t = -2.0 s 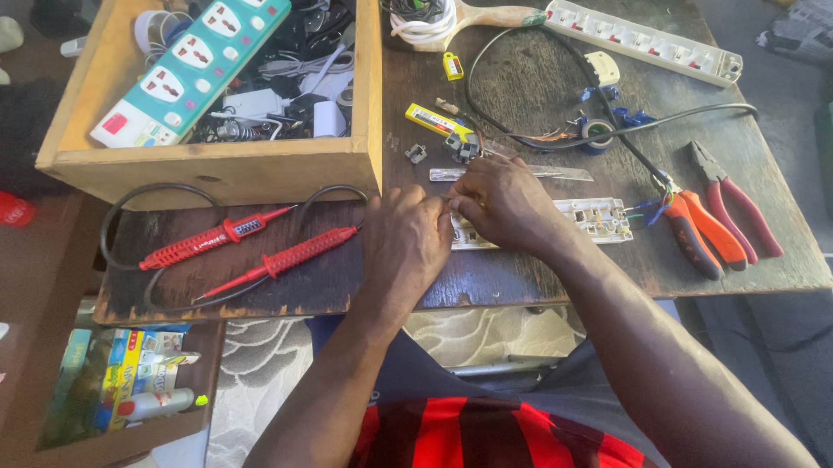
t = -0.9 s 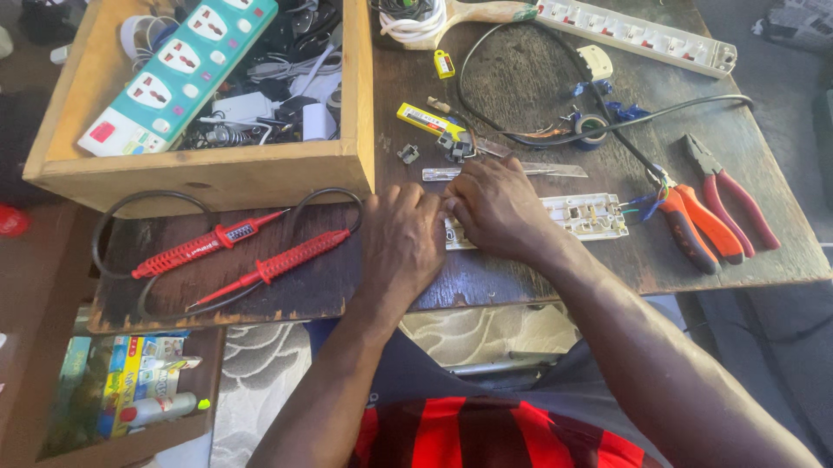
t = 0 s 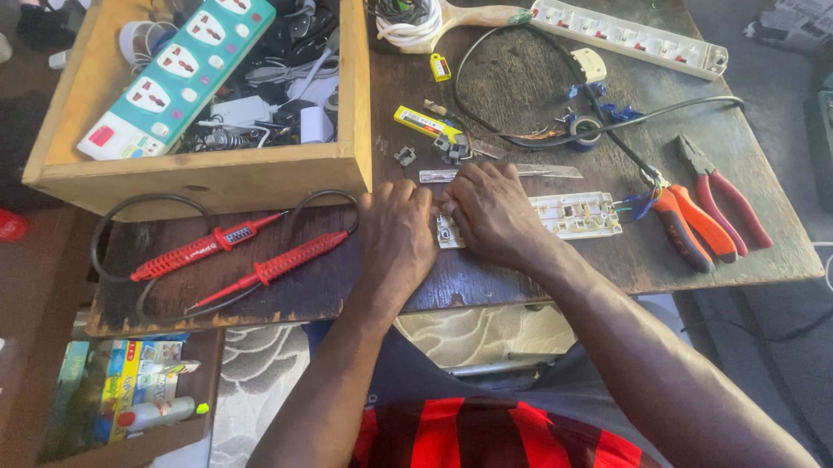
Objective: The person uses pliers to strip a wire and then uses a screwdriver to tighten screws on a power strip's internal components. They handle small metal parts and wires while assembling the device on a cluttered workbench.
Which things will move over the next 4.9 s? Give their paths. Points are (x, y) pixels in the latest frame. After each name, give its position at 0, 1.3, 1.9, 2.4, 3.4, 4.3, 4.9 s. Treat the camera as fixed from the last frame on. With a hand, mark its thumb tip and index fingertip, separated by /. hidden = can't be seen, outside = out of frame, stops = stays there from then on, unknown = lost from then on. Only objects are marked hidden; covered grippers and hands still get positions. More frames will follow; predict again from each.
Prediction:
opened white power strip base: (528, 221) (526, 226) (525, 228) (524, 227) (514, 230) stops
small thin metal contact strip: hidden (438, 212) hidden hidden (422, 224) (409, 220) (414, 215)
left hand: (430, 210)/(426, 207) (437, 218)/(432, 211) (430, 222)/(430, 199) (425, 221)/(423, 207) (419, 219)/(425, 211) (417, 246)/(416, 245) (408, 236)/(407, 229)
right hand: (448, 204)/(453, 200) (441, 215)/(438, 190) (439, 215)/(432, 185) (447, 218)/(425, 182) (428, 227)/(419, 186) (429, 223)/(429, 218) (433, 211)/(434, 205)

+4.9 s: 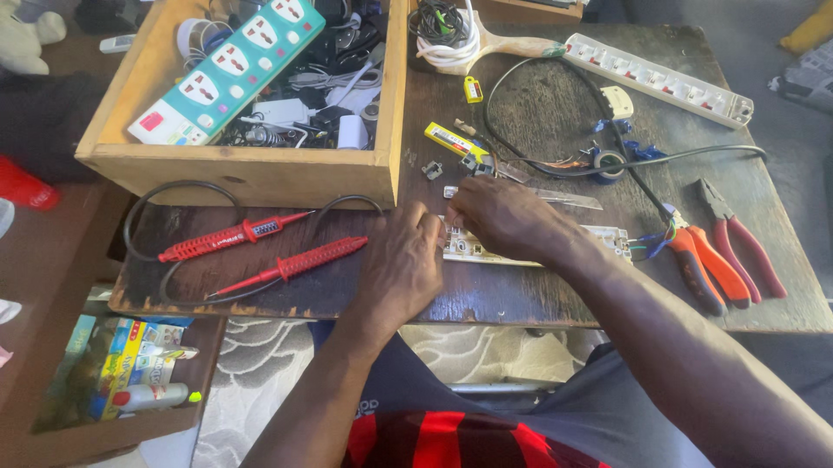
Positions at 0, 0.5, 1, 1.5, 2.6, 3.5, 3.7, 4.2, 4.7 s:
left hand: (433, 240)/(433, 234) (443, 223)/(437, 214) (445, 214)/(447, 208) (449, 217)/(448, 208) (453, 276)/(427, 192) (449, 273)/(429, 202) (453, 276)/(432, 206) (432, 217)/(432, 207) (447, 216)/(446, 210)
right hand: (459, 219)/(459, 214) (466, 223)/(463, 217) (466, 226)/(470, 225) (462, 225)/(465, 221) (461, 232)/(470, 222) (467, 229)/(473, 231) (474, 227)/(476, 226) (476, 218)/(476, 214) (472, 217)/(462, 213)

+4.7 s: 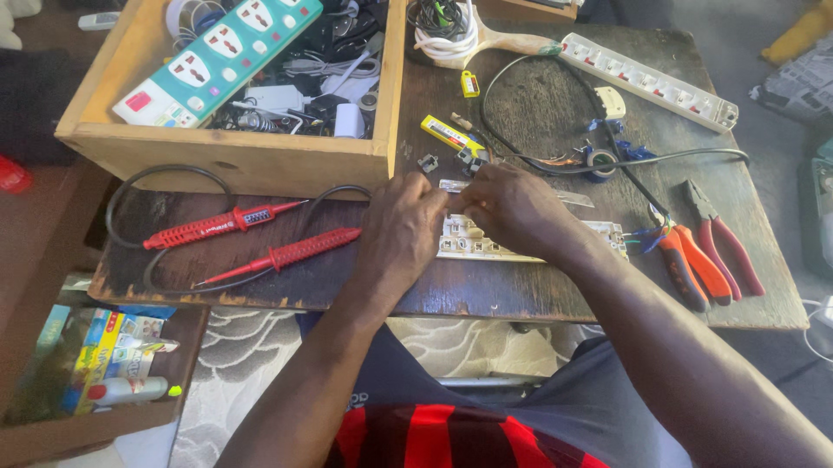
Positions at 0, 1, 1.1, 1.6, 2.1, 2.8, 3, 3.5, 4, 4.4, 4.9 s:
opened white power strip base: (528, 241) (539, 238) (538, 239) (533, 239) (529, 241) (527, 236) (533, 235) (544, 235) (535, 238) stops
dark red-handled pliers: (718, 237) (727, 232) (728, 225) (782, 174) (576, 241) (705, 193) (739, 221) (729, 225) (716, 230) stops
left hand: (444, 209)/(444, 203) (447, 197)/(456, 193) (448, 200)/(453, 198) (456, 207)/(460, 202) (451, 209)/(455, 202) (453, 218)/(454, 213) (457, 216)/(457, 211) (456, 216)/(458, 207) (449, 218)/(447, 209) (446, 219)/(451, 205) (447, 231)/(450, 214)
right hand: (468, 211)/(458, 207) (758, 255)/(750, 251) (765, 244)/(764, 245) (827, 203)/(781, 224) (587, 281)/(569, 243) (696, 221)/(709, 209) (723, 244)/(745, 232) (677, 200)/(681, 196) (463, 224)/(465, 216) stops

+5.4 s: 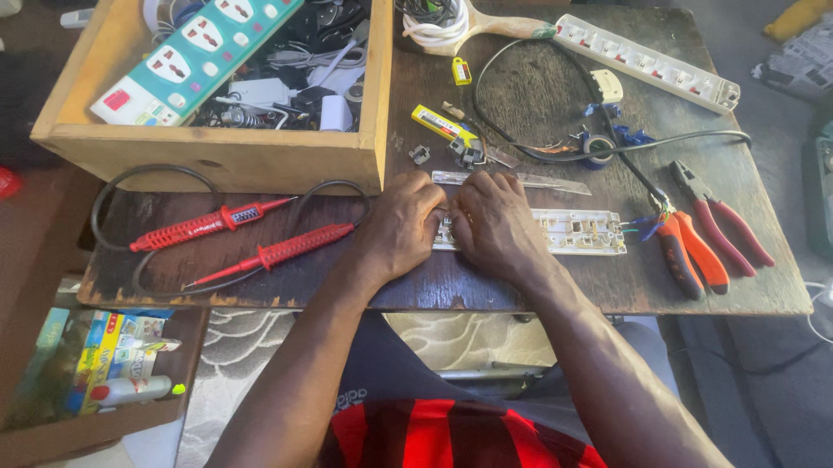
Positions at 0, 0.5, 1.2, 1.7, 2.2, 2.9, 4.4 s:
right hand: (455, 213)/(458, 204) (455, 216)/(457, 207) (456, 214)/(457, 202) (454, 212)/(457, 201) (455, 220)/(456, 204) (467, 209)/(461, 201) (459, 190)/(438, 172)

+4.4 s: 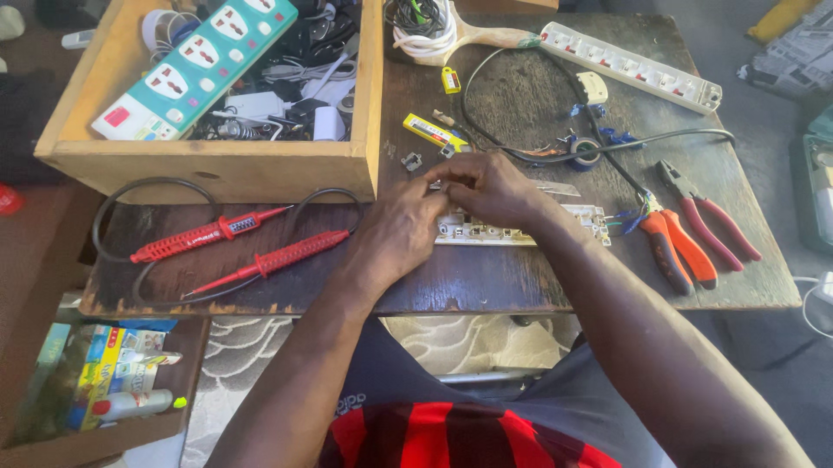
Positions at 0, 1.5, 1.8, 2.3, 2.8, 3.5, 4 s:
opened white power strip base: (517, 226) (520, 221) (521, 222) (519, 221) (518, 225) (497, 225) (523, 222)
left hand: (432, 213)/(439, 211) (435, 209)/(430, 202) (432, 208)/(428, 205) (433, 204)/(431, 201) (426, 211)/(430, 206) (438, 241)/(421, 193) (449, 210)/(467, 208)
right hand: (452, 193)/(432, 177) (452, 205)/(427, 158) (456, 205)/(430, 156) (455, 209)/(435, 157) (451, 223)/(434, 167) (525, 252)/(542, 183) (706, 235)/(737, 234)

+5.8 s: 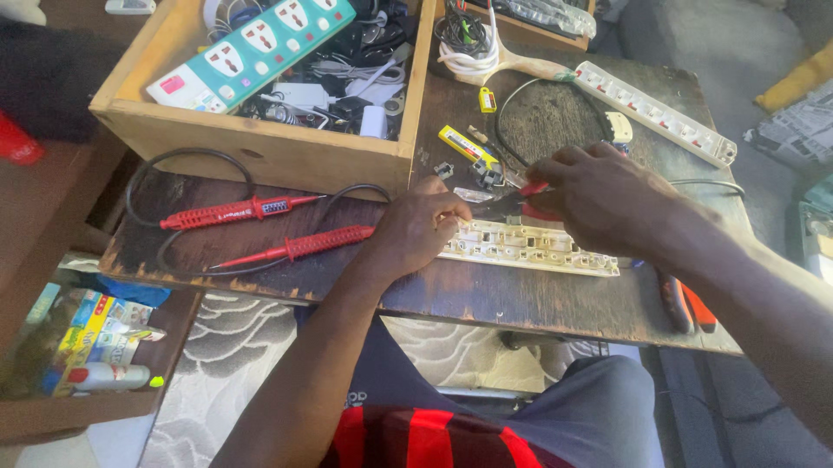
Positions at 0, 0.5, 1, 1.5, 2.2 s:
dark red-handled pliers: (531, 199) (513, 200) (505, 201) (501, 203) (479, 215)
left hand: (456, 222)/(464, 216) (457, 218)/(466, 213) (455, 217)/(464, 207) (459, 256)/(449, 197) (462, 255)/(447, 206)
right hand: (550, 209)/(520, 206) (515, 209)/(498, 201) (496, 211)/(508, 195) (505, 206)/(518, 192) (525, 221)/(532, 227)

